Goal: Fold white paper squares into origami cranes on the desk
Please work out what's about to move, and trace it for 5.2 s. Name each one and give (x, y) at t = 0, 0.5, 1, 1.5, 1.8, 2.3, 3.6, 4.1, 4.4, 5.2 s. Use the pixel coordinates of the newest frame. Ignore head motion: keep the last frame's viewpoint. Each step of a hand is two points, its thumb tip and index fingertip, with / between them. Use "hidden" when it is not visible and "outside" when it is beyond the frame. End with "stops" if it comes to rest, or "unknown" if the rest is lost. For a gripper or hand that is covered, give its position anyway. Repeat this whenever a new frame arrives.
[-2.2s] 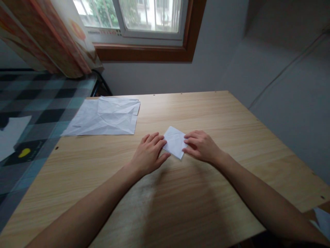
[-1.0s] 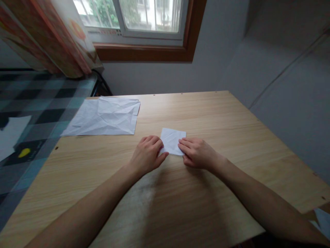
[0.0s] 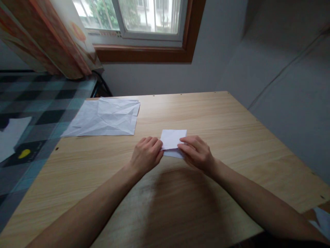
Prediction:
left hand: (162, 149)/(160, 151) (162, 148)/(160, 153) (165, 155)/(170, 150) (162, 156)/(167, 148) (165, 151)/(164, 150) (165, 147)/(169, 135) (163, 143)/(162, 135) (172, 160)/(165, 161) (171, 157)/(164, 160) (176, 177)/(180, 154)
right hand: (183, 150)/(179, 150) (167, 161)/(165, 149) (168, 161)/(164, 148) (173, 158)/(169, 152) (175, 158)/(176, 154) (179, 155)/(172, 153) (182, 147)/(176, 148) (180, 153)/(180, 153) (178, 150)/(176, 150) (174, 153)/(172, 136)

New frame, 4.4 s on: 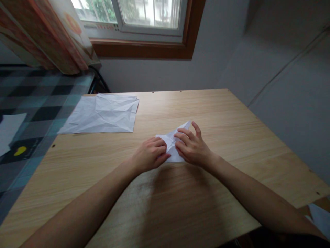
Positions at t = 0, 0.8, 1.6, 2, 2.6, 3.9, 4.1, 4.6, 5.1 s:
folded white origami paper: (173, 144) (174, 143) (176, 142) (174, 143) (172, 145) (172, 142) (163, 138) (171, 145) (171, 143)
left hand: (170, 154)/(164, 157) (175, 174)/(179, 151) (170, 158)/(176, 155) (168, 156)/(172, 143) (170, 157)/(173, 148) (174, 164)/(170, 147) (168, 151)/(163, 145) (166, 145)/(161, 140) (160, 145)/(164, 134)
right hand: (177, 147)/(176, 148) (173, 150)/(171, 133) (186, 130)/(185, 126) (185, 141)/(175, 137) (175, 150)/(171, 136) (178, 138)/(179, 125) (171, 158)/(168, 136) (174, 147)/(172, 138) (180, 138)/(177, 133)

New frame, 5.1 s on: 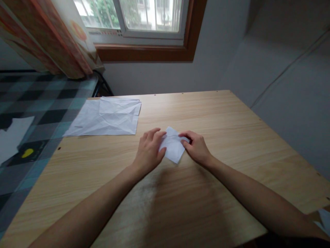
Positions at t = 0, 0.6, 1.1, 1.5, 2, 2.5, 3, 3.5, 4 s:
left hand: (163, 147)/(167, 136) (171, 157)/(169, 138) (170, 152)/(165, 139) (167, 151)/(167, 151) (163, 145)/(166, 143) (166, 150)/(168, 147) (166, 149)/(170, 141) (169, 153)/(172, 142) (169, 153)/(171, 142)
right hand: (182, 140)/(179, 135) (173, 161)/(172, 145) (182, 151)/(182, 154) (181, 152)/(182, 152) (180, 148)/(175, 147) (185, 153)/(186, 157) (186, 152)/(174, 150) (179, 144)/(177, 138) (183, 148)/(180, 152)

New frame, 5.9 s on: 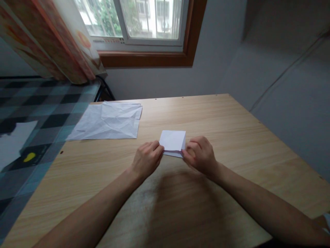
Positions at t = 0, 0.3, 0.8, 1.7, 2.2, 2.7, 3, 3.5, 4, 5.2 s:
folded white origami paper: (173, 143) (175, 144) (171, 145) (171, 146) (173, 145) (173, 147) (174, 148) (172, 147) (171, 147) (170, 156)
left hand: (162, 150)/(161, 154) (165, 151)/(162, 155) (172, 159)/(167, 162) (164, 152)/(165, 148) (163, 150)/(165, 147) (169, 154)/(167, 152) (169, 155)/(167, 155) (167, 150)/(170, 142) (163, 147)/(165, 133) (162, 144)/(163, 147)
right hand: (183, 150)/(184, 150) (173, 160)/(172, 155) (169, 165)/(168, 155) (175, 162)/(170, 157) (184, 159)/(179, 159) (181, 159)/(178, 158) (178, 164)/(184, 166) (177, 161)/(173, 163) (173, 168)/(169, 170) (181, 157)/(178, 160)

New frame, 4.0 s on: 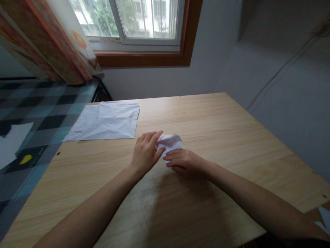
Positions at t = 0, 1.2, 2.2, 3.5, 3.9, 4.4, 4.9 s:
folded white origami paper: (169, 146) (168, 156) (176, 137) (176, 139) (176, 139) (174, 145) (173, 149)
left hand: (161, 146)/(163, 133) (160, 143)/(161, 146) (165, 151)/(171, 148) (175, 172)/(179, 161) (175, 174)/(178, 162) (170, 159)/(175, 152) (165, 158)/(174, 146)
right hand: (171, 167)/(167, 169) (178, 156)/(176, 159) (183, 142)/(178, 136) (183, 140)/(182, 134) (185, 140)/(181, 135) (182, 143)/(179, 141) (184, 147)/(176, 148)

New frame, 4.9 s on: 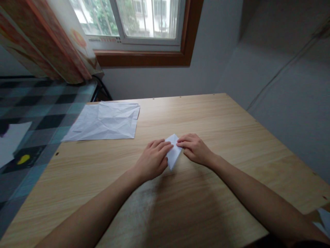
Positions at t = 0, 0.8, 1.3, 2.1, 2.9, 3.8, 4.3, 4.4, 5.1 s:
folded white origami paper: (173, 149) (170, 146) (171, 150) (168, 147) (168, 148) (174, 159) (173, 159) (174, 159) (174, 150)
left hand: (165, 158)/(174, 146) (170, 155)/(166, 153) (167, 156)/(172, 145) (167, 155)/(164, 140) (163, 155)/(165, 151) (172, 165)/(169, 159) (168, 154)/(166, 155) (167, 153)/(166, 154) (162, 146)/(160, 149)
right hand: (184, 148)/(176, 148) (180, 146)/(179, 136) (177, 155)/(174, 158) (186, 156)/(180, 155) (183, 149)/(181, 145) (180, 155)/(175, 153) (180, 153)/(177, 152) (179, 150)/(180, 153) (178, 147)/(175, 141)

